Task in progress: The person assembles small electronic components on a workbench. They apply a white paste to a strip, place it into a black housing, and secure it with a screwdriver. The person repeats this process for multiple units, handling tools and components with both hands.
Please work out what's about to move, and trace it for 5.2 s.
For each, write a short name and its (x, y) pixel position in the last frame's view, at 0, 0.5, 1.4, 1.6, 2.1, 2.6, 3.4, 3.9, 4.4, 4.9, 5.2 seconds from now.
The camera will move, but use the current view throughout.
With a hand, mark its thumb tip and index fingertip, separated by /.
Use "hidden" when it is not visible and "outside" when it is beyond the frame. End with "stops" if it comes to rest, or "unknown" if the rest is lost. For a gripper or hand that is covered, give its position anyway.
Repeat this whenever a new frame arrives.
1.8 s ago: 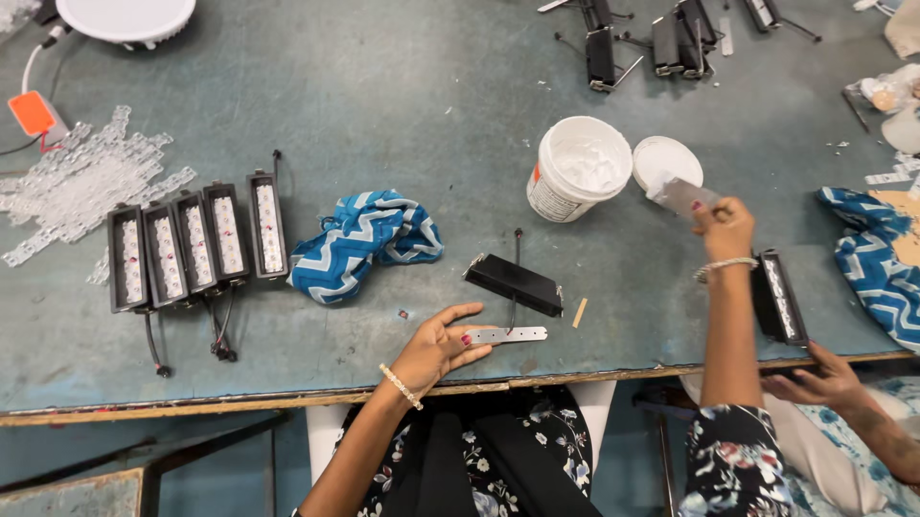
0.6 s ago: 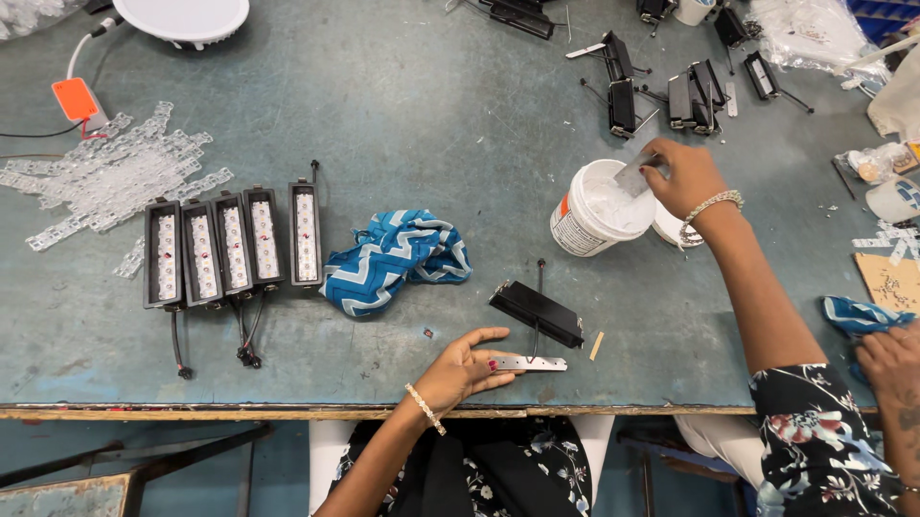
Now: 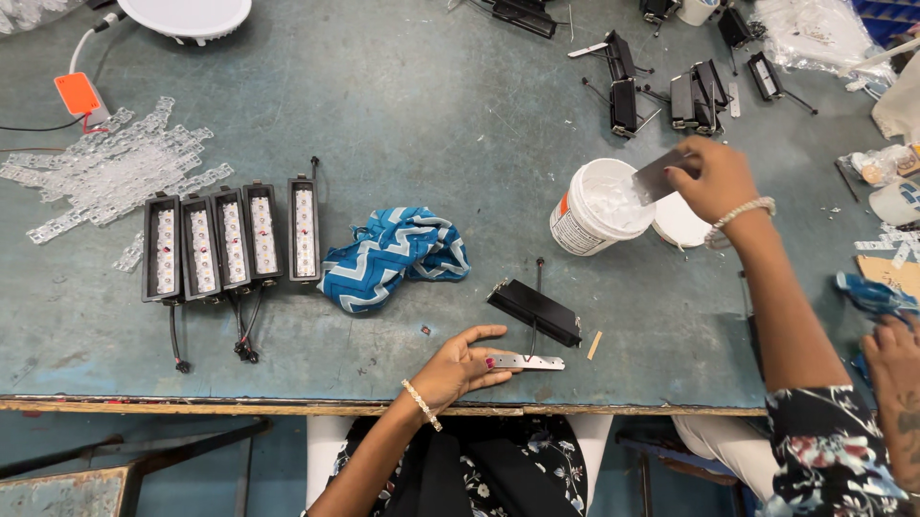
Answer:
flat metal paste scraper: (663, 177) (669, 201) (691, 214) (673, 252) (590, 378) (568, 372) (586, 365) (599, 356) (570, 352) (551, 352) (549, 356)
right hand: (670, 171)/(678, 150) (683, 196)/(687, 181) (710, 223)/(712, 210) (697, 268)/(690, 246) (612, 410)/(612, 384) (585, 413)/(579, 379) (602, 389)/(601, 363) (617, 361)/(610, 354) (575, 348)/(580, 338) (554, 348)/(560, 337) (552, 353)/(555, 342)

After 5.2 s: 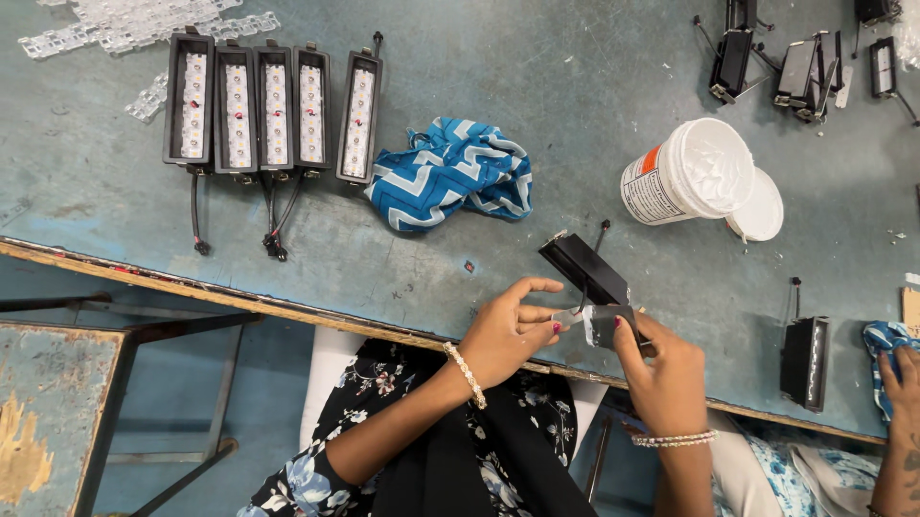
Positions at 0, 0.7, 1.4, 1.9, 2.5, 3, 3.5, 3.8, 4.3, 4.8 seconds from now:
flat metal paste scraper: (609, 326) (626, 330) (627, 331) (612, 331) (603, 336) (611, 348) (616, 353) (616, 354) (616, 362) (618, 366)
left hand: (555, 326)/(559, 291) (546, 326)/(553, 291) (548, 326)/(553, 291) (556, 334)/(559, 291) (565, 338)/(563, 293) (572, 340)/(565, 292) (575, 337)/(580, 316) (576, 330)/(583, 313) (575, 327)/(583, 311) (565, 331)/(575, 314)
right hand: (618, 324)/(618, 313) (641, 327)/(646, 319) (644, 330)/(648, 318) (620, 332)/(621, 315) (610, 340)/(613, 324) (615, 357)/(621, 338) (621, 363)/(627, 342) (624, 363)/(630, 344) (620, 376)/(624, 347) (631, 378)/(636, 354)

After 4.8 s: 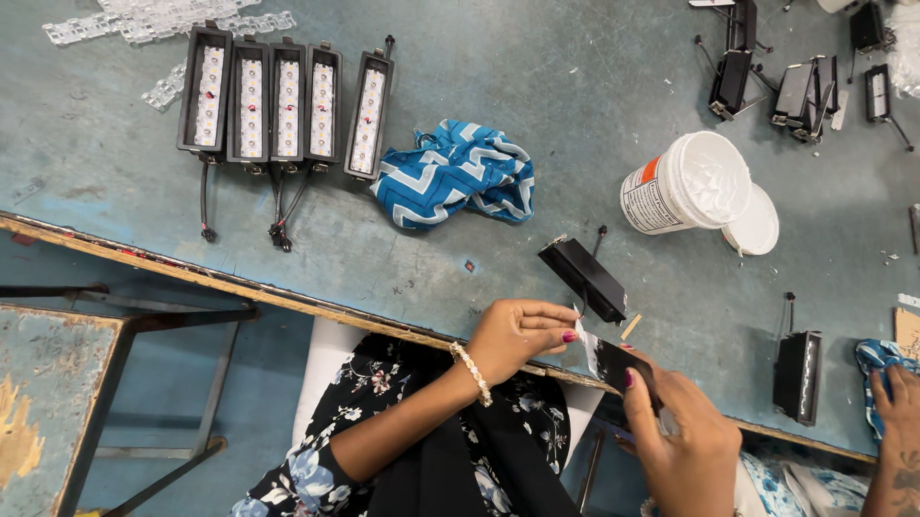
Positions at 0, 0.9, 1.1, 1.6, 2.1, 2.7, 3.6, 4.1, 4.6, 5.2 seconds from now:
flat metal paste scraper: (618, 366) (669, 350) (685, 355) (665, 354) (650, 347) (650, 362) (641, 357) (619, 351) (589, 348) (586, 348)
white LED circuit strip: (579, 326) (550, 312) (550, 312) (550, 312) (550, 312) (550, 312) (550, 312) (543, 313) (544, 322) (546, 325)
left hand: (566, 332)/(575, 316) (534, 340)/(531, 280) (544, 351)/(549, 290) (549, 351)/(550, 304) (460, 385)/(440, 400) (387, 343)/(385, 343) (536, 360)/(526, 319) (524, 333)/(518, 319) (533, 340)/(527, 331) (535, 339)/(529, 328)
right hand: (631, 378)/(635, 354) (702, 371)/(680, 358) (715, 378)/(687, 363) (693, 368)/(668, 352) (680, 358)/(658, 348) (681, 372)/(660, 356) (659, 376)/(657, 357) (635, 369)/(635, 355) (615, 385)/(599, 354) (608, 384)/(592, 353)

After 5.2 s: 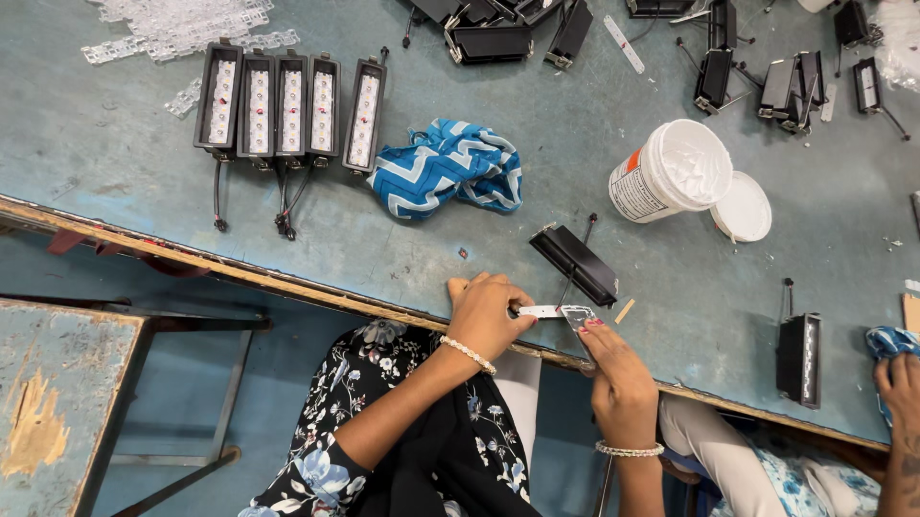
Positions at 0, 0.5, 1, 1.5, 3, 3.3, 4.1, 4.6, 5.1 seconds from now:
flat metal paste scraper: (581, 325) (578, 326) (591, 327) (582, 324) (556, 326) (546, 325) (561, 338) (710, 301) (741, 240)
left hand: (534, 321)/(528, 311) (535, 319)/(528, 309) (535, 318)/(531, 308) (537, 317)/(531, 309) (528, 323)/(530, 301) (527, 324)/(534, 276) (530, 324)/(532, 290) (536, 317)/(535, 290) (533, 294)/(529, 270)
right hand: (603, 358)/(586, 328) (599, 366)/(580, 338) (620, 361)/(600, 335) (608, 366)/(589, 338) (584, 356)/(566, 331) (574, 361)/(553, 334) (589, 369)/(572, 345) (723, 327)/(732, 321) (747, 246)/(736, 236)

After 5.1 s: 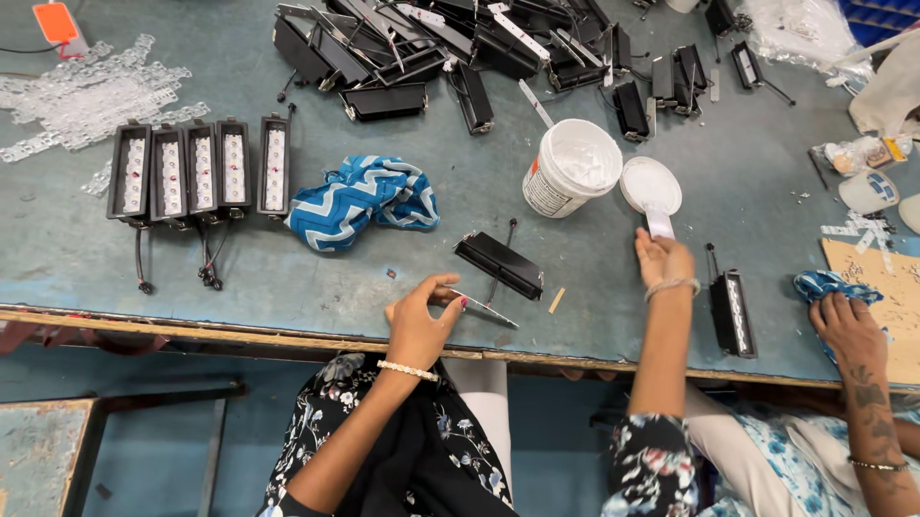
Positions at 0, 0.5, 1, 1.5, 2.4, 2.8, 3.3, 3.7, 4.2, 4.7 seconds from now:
white LED circuit strip: (482, 307) (483, 312) (473, 315) (429, 328) (442, 318) (444, 316) (442, 318) (436, 319) (432, 316) (416, 303)
black rectangular light housing: (500, 266) (500, 266) (512, 270) (520, 306) (487, 300) (488, 310) (479, 315) (472, 317) (476, 310) (467, 313)
left hand: (462, 303)/(456, 281) (458, 299)/(451, 290) (453, 302)/(450, 300) (423, 306)/(420, 308) (434, 296)/(437, 299) (437, 291)/(437, 299) (433, 294)/(437, 300) (441, 290)/(445, 296) (460, 294)/(451, 289) (464, 300)/(460, 298)
right hand: (660, 229)/(651, 222) (516, 332)/(516, 327) (535, 276)/(542, 257) (525, 328)/(543, 316) (510, 280)/(513, 278) (509, 288)/(510, 286) (497, 285)/(500, 280) (499, 288)/(503, 284) (506, 295)/(510, 293) (495, 288)/(502, 290)

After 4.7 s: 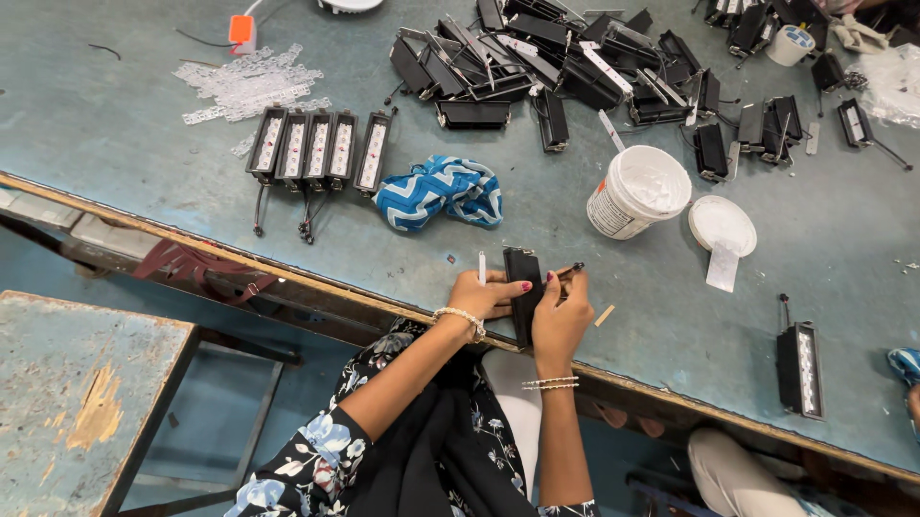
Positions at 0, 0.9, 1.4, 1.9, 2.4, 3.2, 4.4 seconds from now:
white LED circuit strip: (482, 281) (498, 294) stops
left hand: (524, 285)/(520, 285) (515, 280)/(512, 285) (520, 280)/(513, 286) (507, 277)/(502, 277) (501, 280)/(490, 280) (498, 280)/(492, 268) (498, 283)/(491, 284)
right hand: (554, 275)/(559, 278) (573, 276)/(571, 282) (575, 280)/(576, 283) (570, 279)/(572, 283) (545, 283)/(545, 289) (540, 269)/(543, 271) (533, 293)/(537, 282)

